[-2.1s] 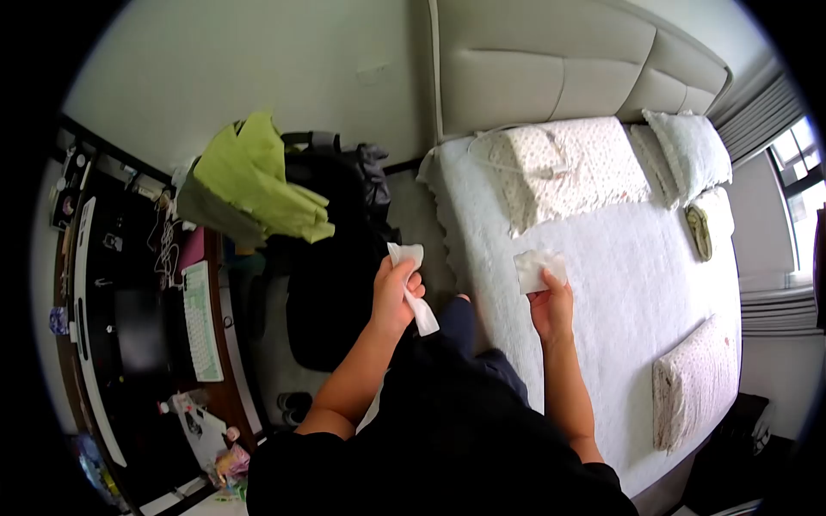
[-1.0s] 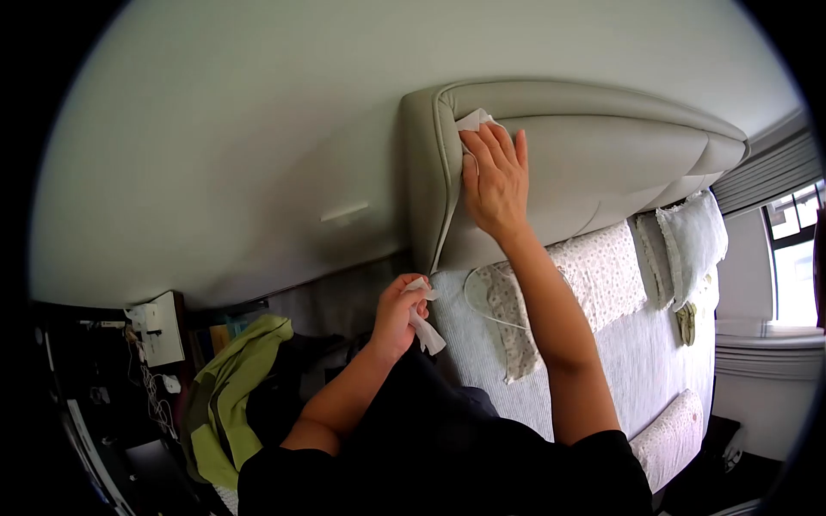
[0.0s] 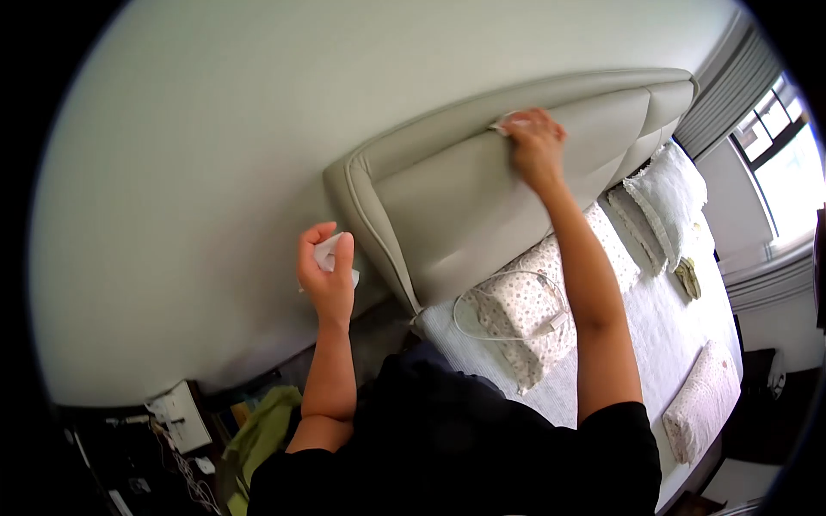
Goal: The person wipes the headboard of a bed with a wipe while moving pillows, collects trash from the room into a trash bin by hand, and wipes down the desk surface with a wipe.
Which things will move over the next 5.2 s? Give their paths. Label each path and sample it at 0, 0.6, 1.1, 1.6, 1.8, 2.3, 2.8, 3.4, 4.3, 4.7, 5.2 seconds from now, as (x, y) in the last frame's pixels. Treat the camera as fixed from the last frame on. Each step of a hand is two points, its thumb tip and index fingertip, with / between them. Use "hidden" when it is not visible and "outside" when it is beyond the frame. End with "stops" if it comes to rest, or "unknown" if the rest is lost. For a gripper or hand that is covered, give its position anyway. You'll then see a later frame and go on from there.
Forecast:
crumpled white wipe: (330, 255) (346, 186) (340, 191) (344, 186) (346, 184) (341, 189) (339, 188) (336, 186) (282, 261) (304, 248) (325, 213)
folded white wipe: (510, 125) (448, 150) (609, 95) (640, 85) (634, 88) (498, 126) (499, 147) (463, 164) (358, 179) (328, 168) (461, 100)
left hand: (345, 237)/(332, 230) (360, 184)/(351, 174) (342, 190)/(340, 185) (368, 178)/(352, 183) (354, 182)/(343, 184) (347, 185)/(347, 180) (345, 180)/(348, 173) (342, 181)/(342, 173) (291, 256)/(284, 250) (313, 246)/(307, 239) (333, 208)/(332, 198)
right hand: (523, 135)/(506, 124) (442, 180)/(451, 154) (612, 101)/(608, 99) (638, 87)/(638, 89) (630, 88)/(630, 90) (504, 137)/(500, 134) (522, 139)/(513, 120) (466, 181)/(454, 166) (375, 193)/(351, 185) (347, 188)/(323, 185) (468, 115)/(452, 100)

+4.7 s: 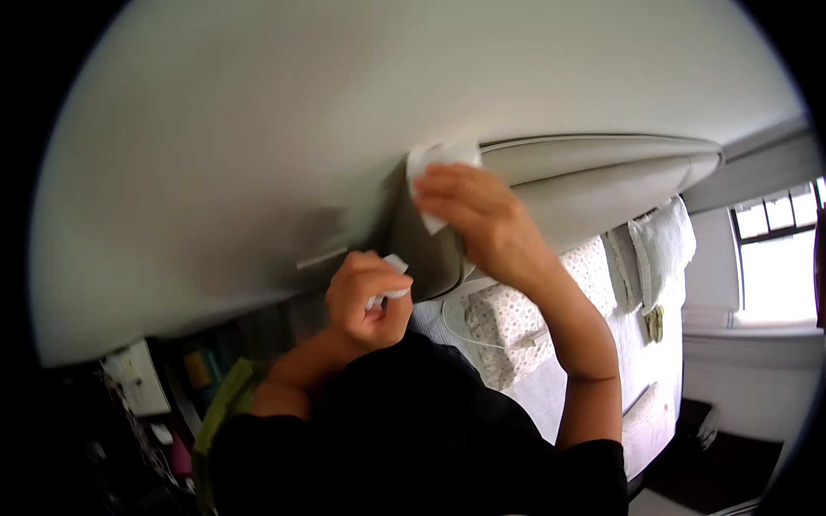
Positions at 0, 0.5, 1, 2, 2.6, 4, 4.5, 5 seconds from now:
crumpled white wipe: (388, 281) (425, 239) (479, 224) (477, 191) (486, 209) hidden hidden hidden
folded white wipe: (440, 178) (583, 144) (649, 151) (689, 149) (659, 195) hidden hidden hidden
left hand: (396, 276)/(403, 276) (431, 232)/(443, 225) (478, 214)/(495, 210) (481, 198)/(472, 198) (492, 206)/(482, 208) unknown
right hand: (459, 213)/(431, 200) (581, 161)/(576, 140) (644, 162)/(647, 146) (683, 151)/(683, 148) (645, 206)/(656, 196) unknown

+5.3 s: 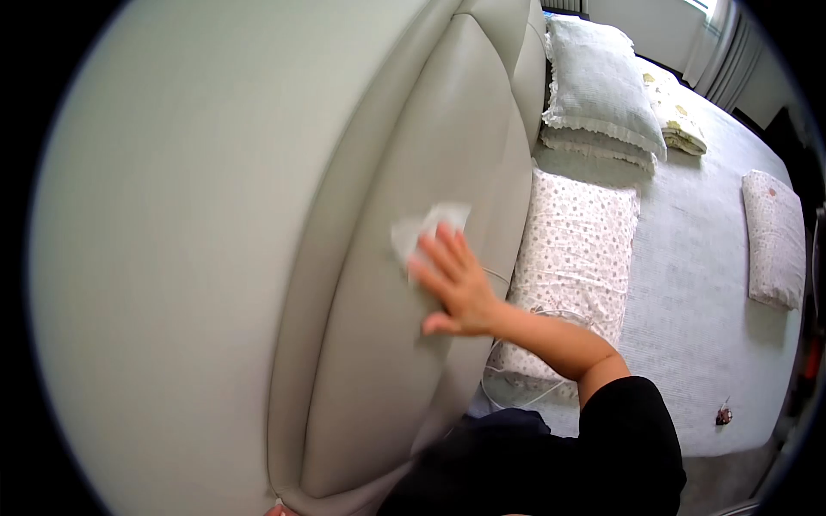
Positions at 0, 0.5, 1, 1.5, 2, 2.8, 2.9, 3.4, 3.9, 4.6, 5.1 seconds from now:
folded white wipe: (429, 235) (506, 117) (507, 144) (496, 193) (468, 296) (442, 241) (416, 287) (305, 430) (305, 479) (303, 508) (349, 504)
left hand: (279, 513)/(279, 506) (280, 509)/(279, 504) (276, 511)/(276, 507) (280, 510)/(276, 507) (276, 512)/(272, 507) (278, 513)/(278, 513) (277, 513)/(277, 512) (276, 509)/(276, 511) (279, 510)/(277, 511) (281, 515)/outside outside
right hand: (422, 309)/(416, 244) (494, 159)/(499, 130) (497, 188)/(499, 157) (485, 228)/(489, 197) (435, 322)/(466, 288) (426, 291)/(431, 246) (397, 333)/(398, 286) (330, 464)/(303, 438) (336, 493)/(314, 490) outside outside/(353, 513)

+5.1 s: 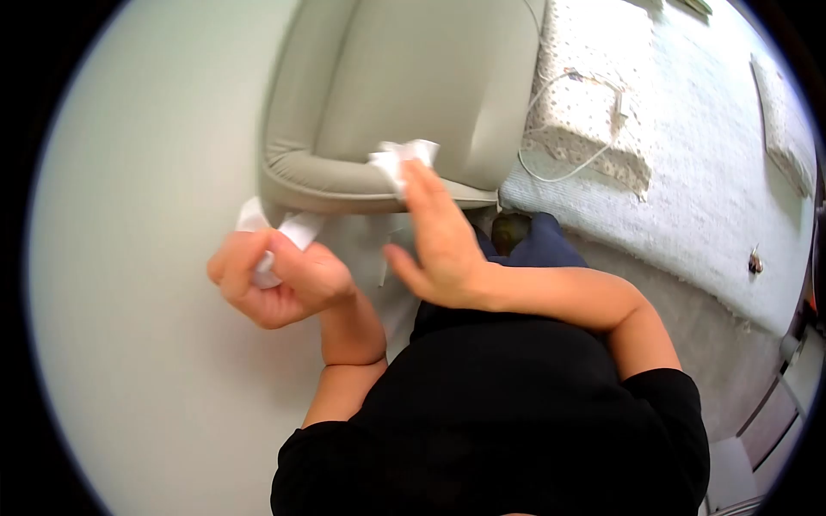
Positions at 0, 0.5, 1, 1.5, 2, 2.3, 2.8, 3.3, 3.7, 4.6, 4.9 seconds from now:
crumpled white wipe: (271, 248) (314, 148) (319, 150) (317, 161) (439, 236) (494, 198) (512, 173) (591, 202) (562, 155) (555, 98) (553, 83)
folded white wipe: (403, 164) (481, 191) (504, 195) (487, 197) (526, 180) (552, 192) (577, 188) (585, 136) (593, 146) (560, 119) (580, 116)
left hand: (265, 237)/(266, 238) (319, 131)/(313, 120) (316, 133)/(314, 123) (320, 140)/(316, 132) (455, 177)/(450, 150) (533, 156)/(528, 151) (540, 125)/(535, 143) (611, 197)/(608, 166) (587, 149)/(570, 118) (524, 63)/(543, 79) (563, 100)/(541, 87)
right hand: (403, 244)/(411, 170) (483, 222)/(481, 188) (487, 216)/(499, 193) (487, 212)/(482, 194) (554, 195)/(520, 133) (579, 202)/(544, 127) (621, 218)/(579, 173) (603, 118)/(593, 127) (599, 124)/(571, 123) (565, 126)/(541, 114) (560, 121)/(558, 110)

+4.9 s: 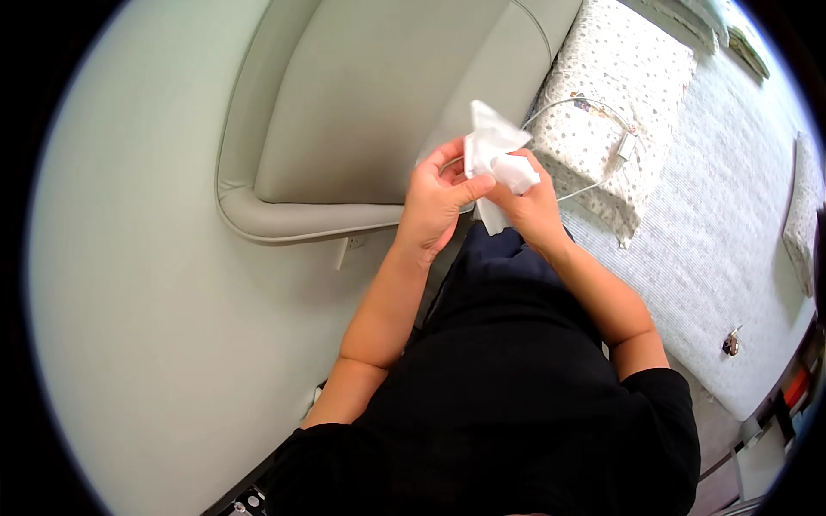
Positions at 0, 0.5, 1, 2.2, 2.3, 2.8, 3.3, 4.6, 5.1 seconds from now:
crumpled white wipe: (487, 139) (473, 160) (489, 172) (469, 192) (488, 201) (533, 98) (476, 67) (485, 157) (505, 170)
folded white wipe: (511, 178) (527, 177) (536, 171) (551, 151) (506, 152) (540, 106) (476, 67) (485, 160) (505, 171)
left hand: (483, 165)/(474, 141) (452, 170)/(450, 165) (461, 157)/(465, 160) (468, 162)/(471, 174) (473, 163)/(476, 175) (356, 199)/(352, 186) (263, 220)/(265, 199) (270, 226)/(261, 199) (271, 228)/(255, 197)
right hand: (481, 184)/(491, 166) (521, 172)/(517, 161) (513, 174)/(491, 150) (561, 141)/(544, 128) (521, 167)/(506, 140) (532, 120)/(537, 110) (485, 82)/(475, 59) (481, 175)/(485, 160) (494, 177)/(493, 170)

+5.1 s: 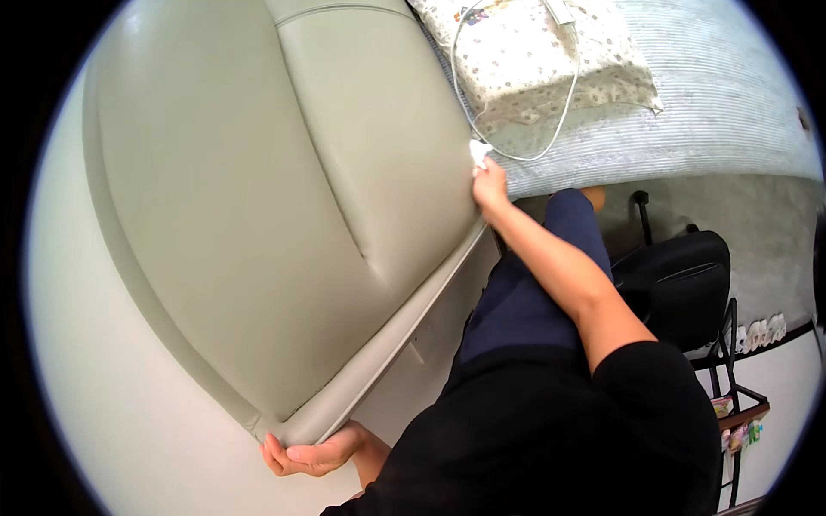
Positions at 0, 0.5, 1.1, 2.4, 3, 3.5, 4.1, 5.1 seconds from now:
crumpled white wipe: (479, 152) (474, 126) (395, 91) (289, 47) (269, 12) outside outside outside
folded white wipe: (480, 154) (475, 126) (397, 93) (292, 47) (271, 11) outside outside outside
left hand: (288, 455)/(264, 434) (290, 454)/(254, 437) (288, 448)/(258, 433) (125, 260)/(126, 262) (129, 263)/(128, 260) (129, 136)/(97, 169) (126, 126)/(95, 160) (125, 121)/(95, 160)
right hand: (476, 170)/(470, 163) (473, 138)/(469, 130) (416, 108)/(400, 95) (318, 49)/(291, 36) (293, 8)/(269, 3) outside outside outside

